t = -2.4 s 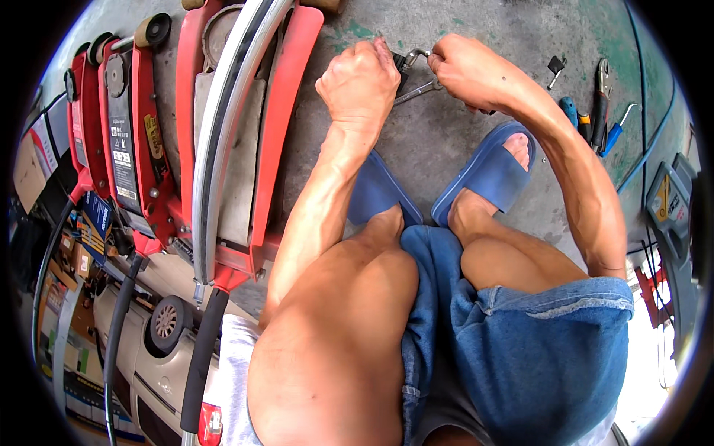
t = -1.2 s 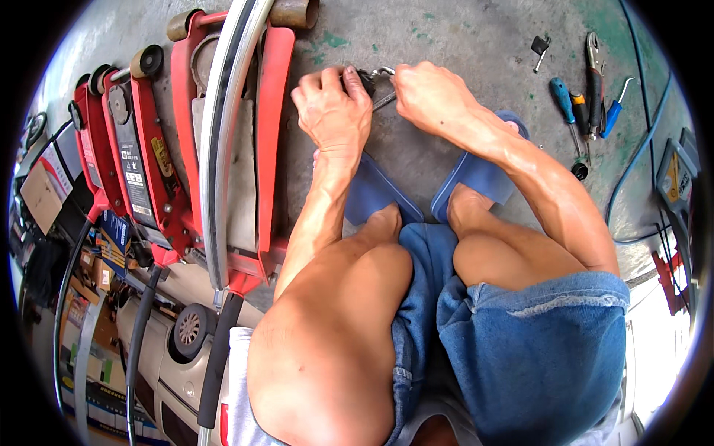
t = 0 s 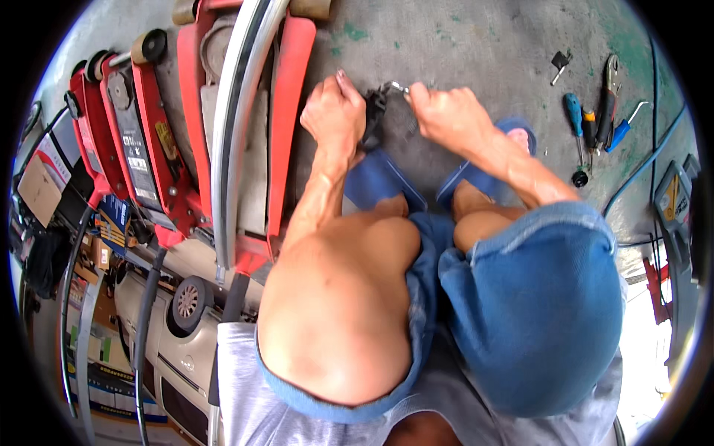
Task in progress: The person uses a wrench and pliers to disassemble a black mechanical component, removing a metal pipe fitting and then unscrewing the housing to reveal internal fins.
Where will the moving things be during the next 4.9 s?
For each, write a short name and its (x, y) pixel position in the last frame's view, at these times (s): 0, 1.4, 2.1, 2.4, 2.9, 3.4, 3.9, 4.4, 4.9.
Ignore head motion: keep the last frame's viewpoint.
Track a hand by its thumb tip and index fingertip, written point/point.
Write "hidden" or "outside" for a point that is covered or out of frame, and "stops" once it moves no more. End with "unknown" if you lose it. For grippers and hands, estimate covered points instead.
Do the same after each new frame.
black ribbed mechanical component: (371, 109) (377, 87) (385, 93) (385, 85) (386, 82) (389, 85) (393, 82) (399, 82) (403, 72)
L-shaped socket wrench: (403, 89) (422, 84) (411, 79) (447, 58) (471, 73) stops
silver combination wrench: (428, 167) (428, 167) (428, 167) (428, 167) (430, 123) (423, 104) (423, 106) (423, 96) (420, 89)
left hand: (344, 76)/(339, 86) (384, 101)/(352, 71) (394, 101)/(374, 81) (399, 98)/(359, 70) (403, 98)/(365, 72) (391, 105)/(372, 72) (387, 103)/(373, 70) (389, 102)/(382, 78) (388, 92)/(388, 79)
right hand: (424, 111)/(427, 102) (417, 89)/(429, 90) (410, 85)/(414, 81) (454, 72)/(458, 66) (441, 137)/(449, 125) (441, 98)/(435, 80) (438, 105)/(440, 97) (442, 105)/(439, 91) (439, 94)/(439, 80)

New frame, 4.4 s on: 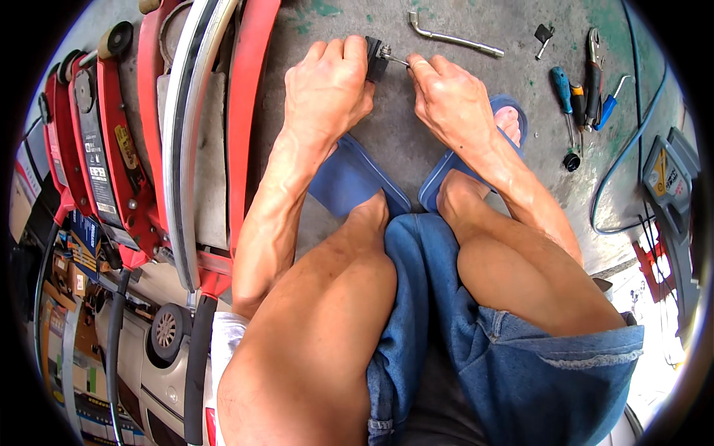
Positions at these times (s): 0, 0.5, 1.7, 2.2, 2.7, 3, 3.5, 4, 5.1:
black ribbed mechanical component: (373, 60) (376, 51) (384, 60) (384, 67) (388, 69) (388, 69) (388, 71) (388, 74) (391, 78)
L-shaped socket wrench: (453, 40) (453, 40) (453, 40) (441, 24) (441, 56) (433, 55) (430, 55) (428, 56) (433, 60)
silver combination wrench: (402, 62) (398, 59) (403, 73) (425, 84) stops
left hand: (362, 83)/(353, 55) (361, 74)/(360, 57) (374, 86)/(374, 70) (371, 90)/(374, 67) (374, 93)/(377, 67) (375, 92)/(376, 68) (376, 93)/(376, 72) (374, 95)/(375, 74) (376, 101)/(379, 74)
right hand: (421, 84)/(418, 69) (418, 74)/(416, 59) (418, 82)/(427, 72) (454, 47)/(448, 29) (443, 69)/(440, 59) (441, 65)/(436, 56) (439, 67)/(429, 53) (441, 74)/(427, 53) (439, 75)/(420, 65)

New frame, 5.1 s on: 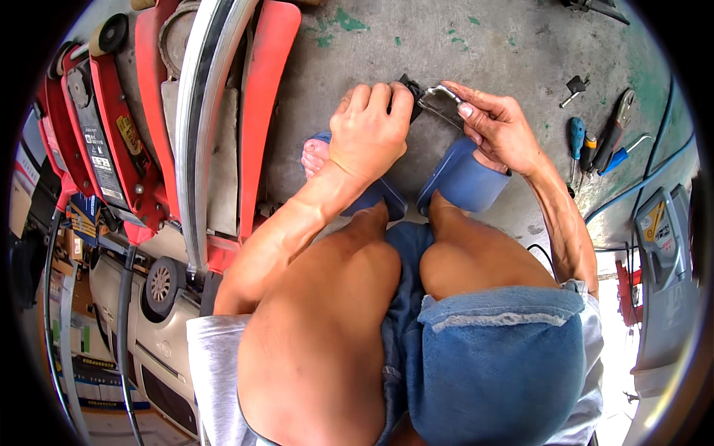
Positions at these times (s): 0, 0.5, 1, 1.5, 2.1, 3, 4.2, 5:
L-shaped socket wrench: (456, 99) (455, 102) (457, 105) (458, 110) (459, 131) (456, 95) (453, 88) (444, 92)
left hand: (391, 117)/(398, 93) (389, 117)/(398, 90) (391, 114)/(399, 92) (392, 116)/(400, 95) (387, 118)/(397, 97) (403, 109)/(393, 93) (408, 111)/(397, 95) (411, 115)/(399, 101)
right hand: (459, 107)/(442, 86) (459, 109)/(439, 95) (458, 110)/(441, 99) (458, 109)/(442, 99) (450, 109)/(437, 98) (459, 99)/(450, 79) (461, 95)/(454, 74) (450, 92)/(447, 87)

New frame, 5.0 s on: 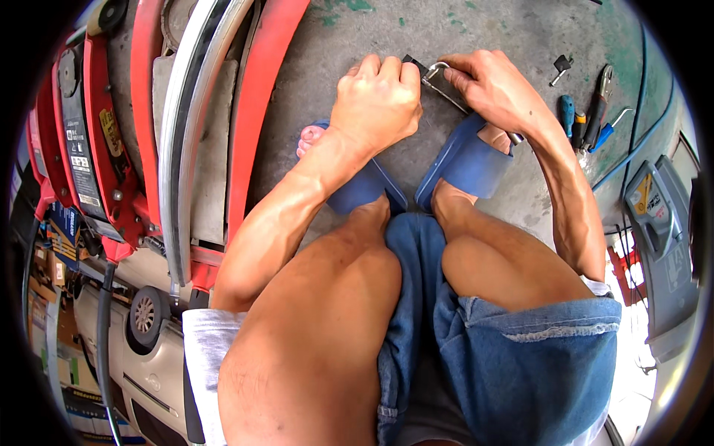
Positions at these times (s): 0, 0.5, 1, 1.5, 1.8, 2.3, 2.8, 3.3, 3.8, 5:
black ribbed mechanical component: (414, 71) (412, 73) (412, 81) (419, 67) (420, 70) (408, 65) (426, 70) (399, 94) (439, 139) (481, 126)
L-shaped socket wrench: (447, 68) (476, 106) (473, 105) (468, 122) (488, 81) (500, 31) (510, 51) stops
silver combination wrench: (446, 97) (446, 97) (446, 97) (446, 97) (446, 97) (446, 97) (456, 81) (501, 82) hidden hidden
left hand: (410, 99)/(400, 83) (412, 103)/(400, 85) (416, 111)/(406, 90) (422, 94)/(420, 69) (427, 93)/(421, 67) (415, 89)/(400, 40) (429, 101)/(430, 43) (407, 115)/(428, 40) (464, 184)/(458, 34) (493, 168)/(504, 48)
right hand: (450, 72)/(444, 70) (449, 78)/(431, 72) (450, 79)/(431, 86) (443, 73)/(426, 64) (460, 68)/(462, 63) (484, 59)/(487, 36) (456, 94)/(458, 81) (490, 88)/(492, 69) (462, 80)/(456, 58) (524, 141)/(527, 75)

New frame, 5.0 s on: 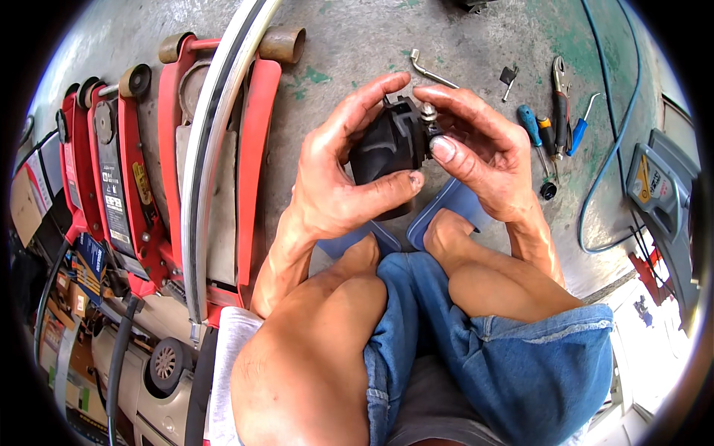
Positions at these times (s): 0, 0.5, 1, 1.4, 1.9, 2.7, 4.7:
black ribbed mechanical component: (390, 151) (376, 169) (359, 170) (365, 160) (354, 126) (349, 142) (337, 104)
left hand: (415, 183)/(397, 83) (371, 131)/(400, 108) (336, 111)/(405, 137) (344, 111)/(414, 133) (288, 125)/(335, 78) (404, 186)/(334, 85) (378, 129)/(332, 61)
right hand: (430, 151)/(417, 96) (424, 171)/(407, 96) (410, 161)/(399, 111) (411, 153)/(406, 114) (407, 153)/(409, 121) (401, 171)/(405, 138) (386, 149)/(394, 133)

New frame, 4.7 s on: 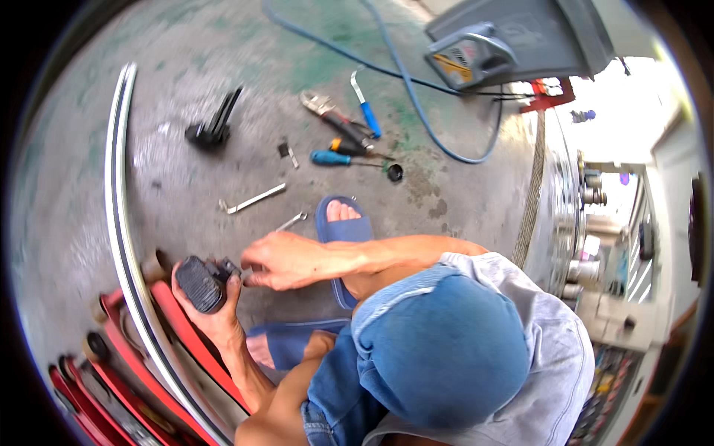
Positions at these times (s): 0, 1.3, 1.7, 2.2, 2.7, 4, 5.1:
black ribbed mechanical component: (205, 282) (190, 259) (224, 228) (205, 252) (197, 300) (192, 292) (186, 298)
round black cap: (394, 172) (394, 172) (392, 173) (317, 130) (201, 292) (190, 306) (187, 318)
left hand: (236, 275)/(182, 260) (219, 260)/(173, 240) (263, 234)/(204, 200) (260, 248)/(166, 226) (273, 297)/(144, 282) (256, 304)/(139, 276) (244, 305)/(128, 277)
right hand: (255, 280)/(252, 265) (389, 192)/(398, 173) (383, 183)/(393, 167) (336, 157)/(313, 95) (258, 280)/(180, 216) (259, 253)/(149, 260) (243, 250)/(138, 284)

